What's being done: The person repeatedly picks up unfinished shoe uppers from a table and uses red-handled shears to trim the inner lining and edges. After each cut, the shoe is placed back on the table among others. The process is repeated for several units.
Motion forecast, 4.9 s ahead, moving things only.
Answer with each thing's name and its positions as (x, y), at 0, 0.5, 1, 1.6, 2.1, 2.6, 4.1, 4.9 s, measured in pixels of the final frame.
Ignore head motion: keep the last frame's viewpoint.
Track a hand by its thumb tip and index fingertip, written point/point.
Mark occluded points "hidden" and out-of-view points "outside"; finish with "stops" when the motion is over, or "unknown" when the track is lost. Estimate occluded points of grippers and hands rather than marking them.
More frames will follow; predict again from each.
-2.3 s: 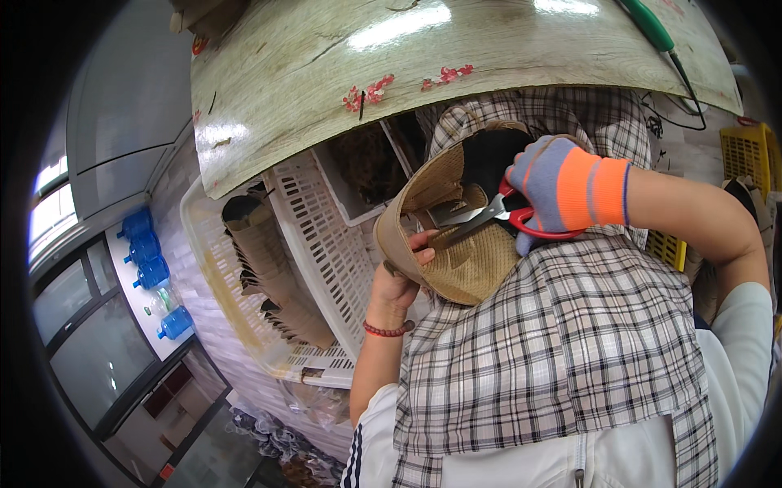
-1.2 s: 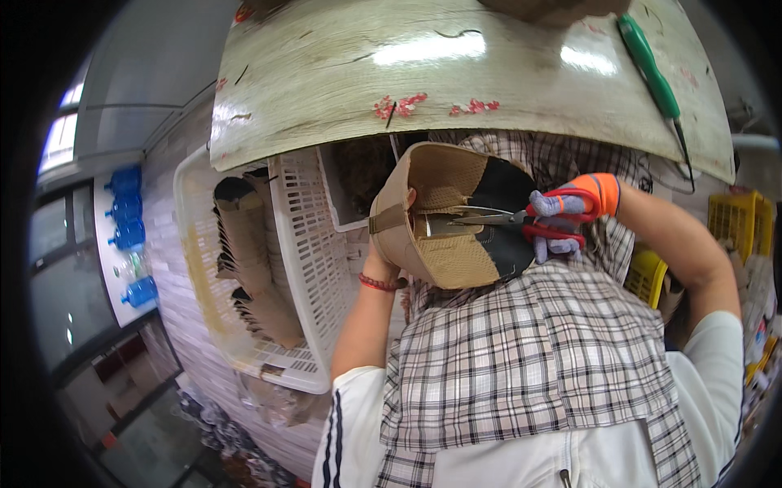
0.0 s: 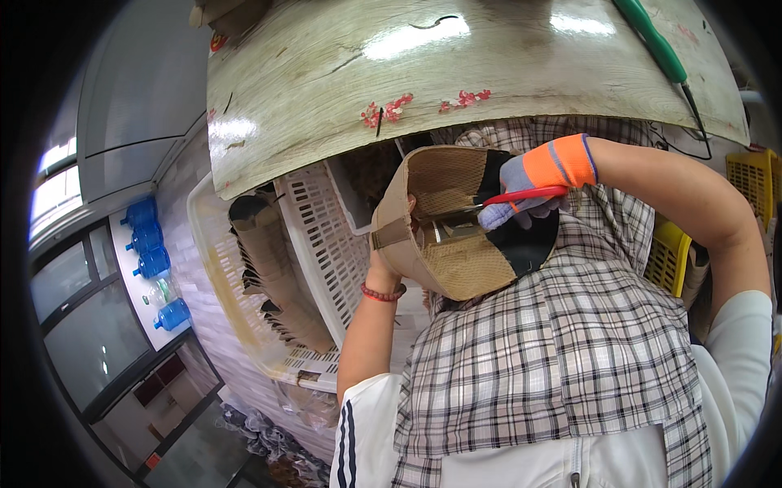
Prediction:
red-handled shears: (484, 204) (474, 208) (535, 188) (569, 165) (558, 166) (560, 168) (534, 165) (527, 152)
tan shoe upper: (457, 222) (451, 223) (459, 210) (354, 248) hidden outside stops
tan shoe upper: hidden hidden hidden outside hidden hidden (466, 213) (464, 199)
left hand: (409, 199)/(411, 187) (406, 199)/(402, 174) (415, 195)/(410, 169) (336, 256)/(324, 232) unknown
right hand: (480, 218)/(534, 227) (476, 230)/(524, 226) (548, 209)/(551, 177) (580, 179)/(586, 164) (568, 182)/(574, 168) (570, 182)/(576, 169) (558, 173)/(552, 144) (545, 162)/(544, 134)

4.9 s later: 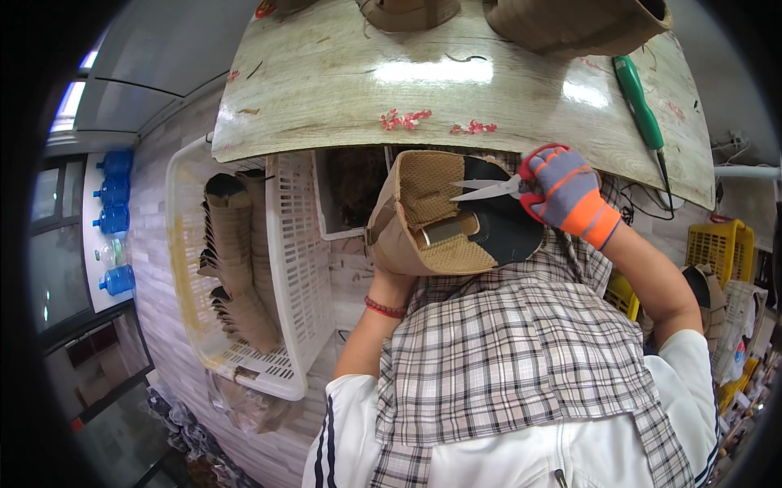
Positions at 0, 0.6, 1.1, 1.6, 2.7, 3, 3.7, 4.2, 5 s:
red-handled shears: (512, 185) (493, 179) (509, 190) (494, 244) (468, 241) (502, 226) (477, 244) (464, 248) (482, 218)
tan shoe upper: (450, 213) (456, 214) (441, 225) (437, 241) (433, 247) (439, 247) (434, 249) (429, 247) (432, 238)
left hand: (419, 212)/(415, 183) (435, 212)/(420, 179) (389, 215)/(396, 197) (406, 267)/(397, 254) (398, 272)/(405, 255) (405, 272)/(408, 256) (404, 276)/(407, 255) (403, 277)/(407, 256) (366, 214)/(379, 201)
right hand: (526, 197)/(530, 173) (509, 189)/(509, 169) (520, 205)/(524, 182) (511, 251)/(509, 230) (493, 237)/(481, 223) (516, 251)/(519, 215) (489, 285)/(505, 238) (480, 284)/(501, 244) (484, 227)/(521, 253)

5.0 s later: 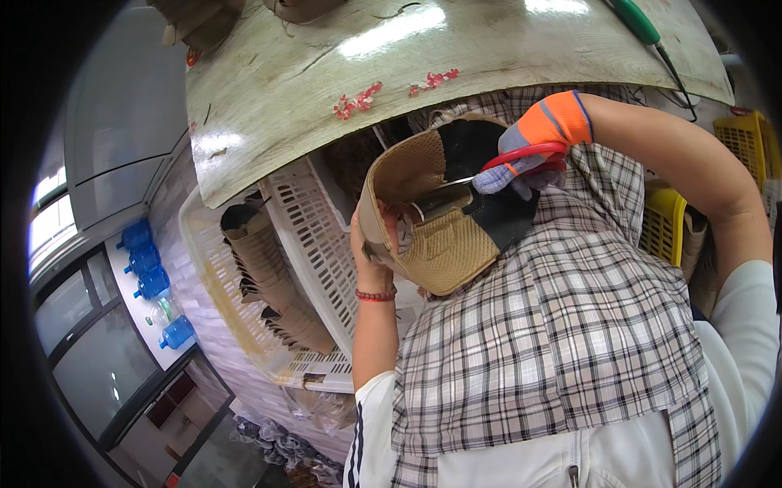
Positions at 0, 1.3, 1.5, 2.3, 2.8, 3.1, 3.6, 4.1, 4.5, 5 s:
red-handled shears: (479, 174) (484, 199) (508, 192) (551, 147) (552, 139) (558, 136) (570, 145) (543, 151) (509, 156) (526, 155)
tan shoe upper: (442, 205) (442, 207) (444, 201) hidden hidden outside stops
tan shoe upper: (305, 9) (305, 9) (305, 9) (305, 9) (305, 9) (305, 9) (312, 5) (454, 197) (454, 189) (454, 188)
left hand: (362, 206)/(372, 188) (364, 199)/(375, 184) (389, 182)/(397, 164) unknown
right hand: (481, 186)/(537, 200) (486, 221)/(541, 212) (512, 184)/(550, 226) (575, 144)/(555, 199) (578, 139)/(554, 186) (583, 138)/(557, 185) (590, 161)/(571, 182) (563, 159)/(560, 137) (534, 162)/(527, 142) (547, 166)/(541, 142)

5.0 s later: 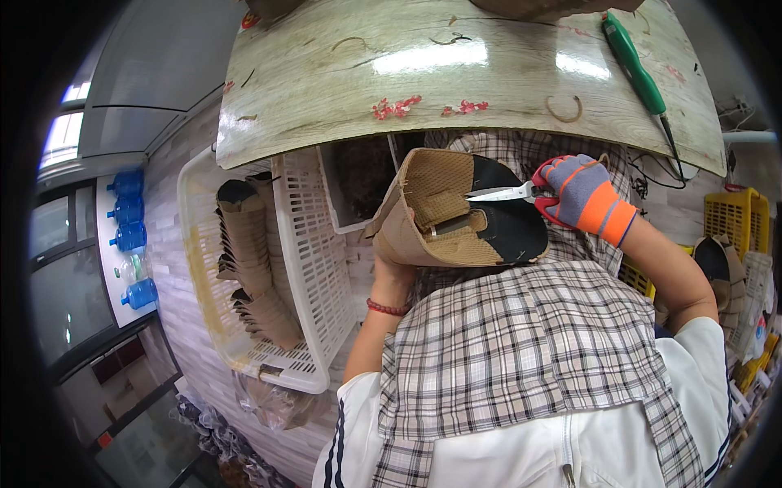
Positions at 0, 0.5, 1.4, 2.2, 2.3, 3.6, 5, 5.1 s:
red-handled shears: (525, 192) (526, 193) (479, 183) (491, 179) (487, 182) (521, 196) (538, 218) (535, 221)
left hand: (391, 218)/(402, 202) (404, 210)/(401, 220) (403, 203)/(408, 180) (402, 203)/(404, 180) (402, 203)/(405, 179) (402, 202)/(405, 192) (406, 236)/(407, 227) (420, 245)/(426, 227)
right hand: (542, 204)/(541, 182) (543, 206)/(544, 187) (503, 185)/(500, 166) (511, 186)/(510, 168) (507, 186)/(506, 169) (540, 203)/(522, 156) (537, 237)/(547, 239) (535, 241)/(547, 242)

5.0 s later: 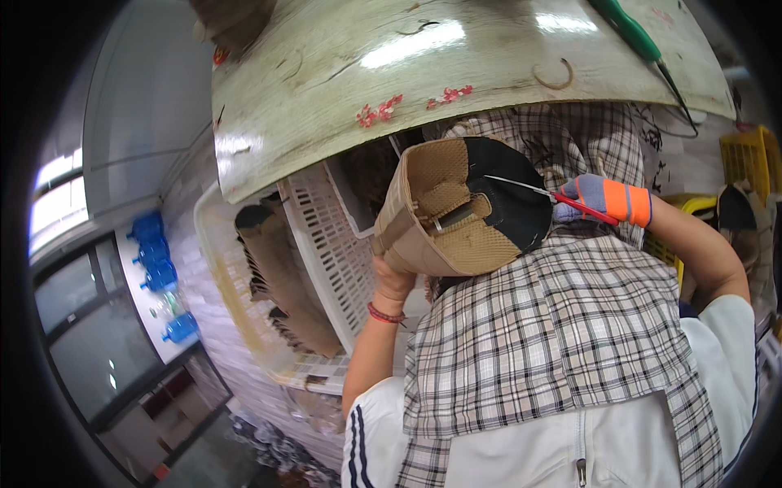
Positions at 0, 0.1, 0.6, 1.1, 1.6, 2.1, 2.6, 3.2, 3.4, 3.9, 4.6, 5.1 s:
red-handled shears: (550, 194) (547, 198) (548, 201) (551, 207) (549, 206) (550, 205) (560, 195) (560, 204) (555, 214) (549, 216) (548, 197) (532, 209)
tan shoe upper: (459, 209) (463, 215) (470, 201) (474, 202) (468, 208) (468, 204) (470, 204) (460, 222) (452, 236) (447, 236) (463, 207) (464, 207)
left hand: (419, 236)/(419, 227) (435, 243)/(437, 224) (452, 220)/(468, 192) (470, 204)/(486, 189) (449, 235)/(449, 230) (472, 207)/(485, 188) (462, 221)/(459, 215) (443, 258)/(449, 250) (436, 273)/(439, 264) (420, 286)/(425, 282) (420, 244)/(423, 217) (441, 246)/(436, 221)
right hand: (551, 215)/(564, 214) (550, 219)/(564, 217) (542, 226)/(563, 221) (545, 234)/(565, 219) (543, 235)/(567, 220) (546, 234)/(566, 217) (580, 222)/(578, 206) (567, 232)/(587, 215) (564, 242)/(583, 218) (556, 248)/(578, 220) (565, 204)/(562, 180) (550, 214)/(544, 193)

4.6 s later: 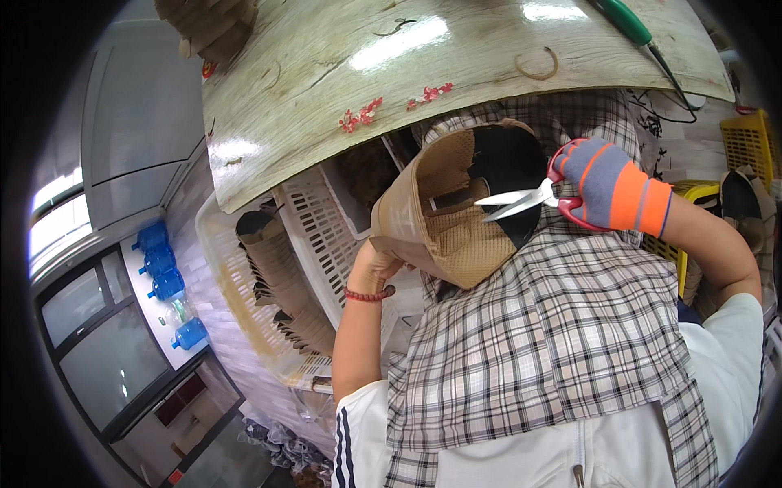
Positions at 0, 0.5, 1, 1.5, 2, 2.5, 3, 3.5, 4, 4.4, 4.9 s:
red-handled shears: (544, 193) (528, 206) (520, 204) (514, 193) (483, 200) (491, 202) (522, 183) (505, 200) (484, 210) (485, 206) (486, 186)
left hand: (415, 244)/(418, 216) (434, 247)/(429, 221) (434, 246)/(428, 219) (427, 245)/(419, 226) (421, 243)/(431, 224) (422, 244)/(428, 225) (425, 246)/(421, 224) (430, 247)/(428, 225) (429, 246)/(430, 223) (428, 246)/(428, 223) (388, 204)/(392, 184)
right hand: (562, 200)/(558, 175) (547, 210)/(540, 188) (547, 208)/(543, 189) (541, 202)/(529, 182) (516, 192)/(512, 177) (521, 209)/(521, 190) (541, 218)/(539, 165) (525, 238)/(542, 188) (504, 252)/(526, 198) (503, 234)/(531, 195) (487, 195)/(537, 209)

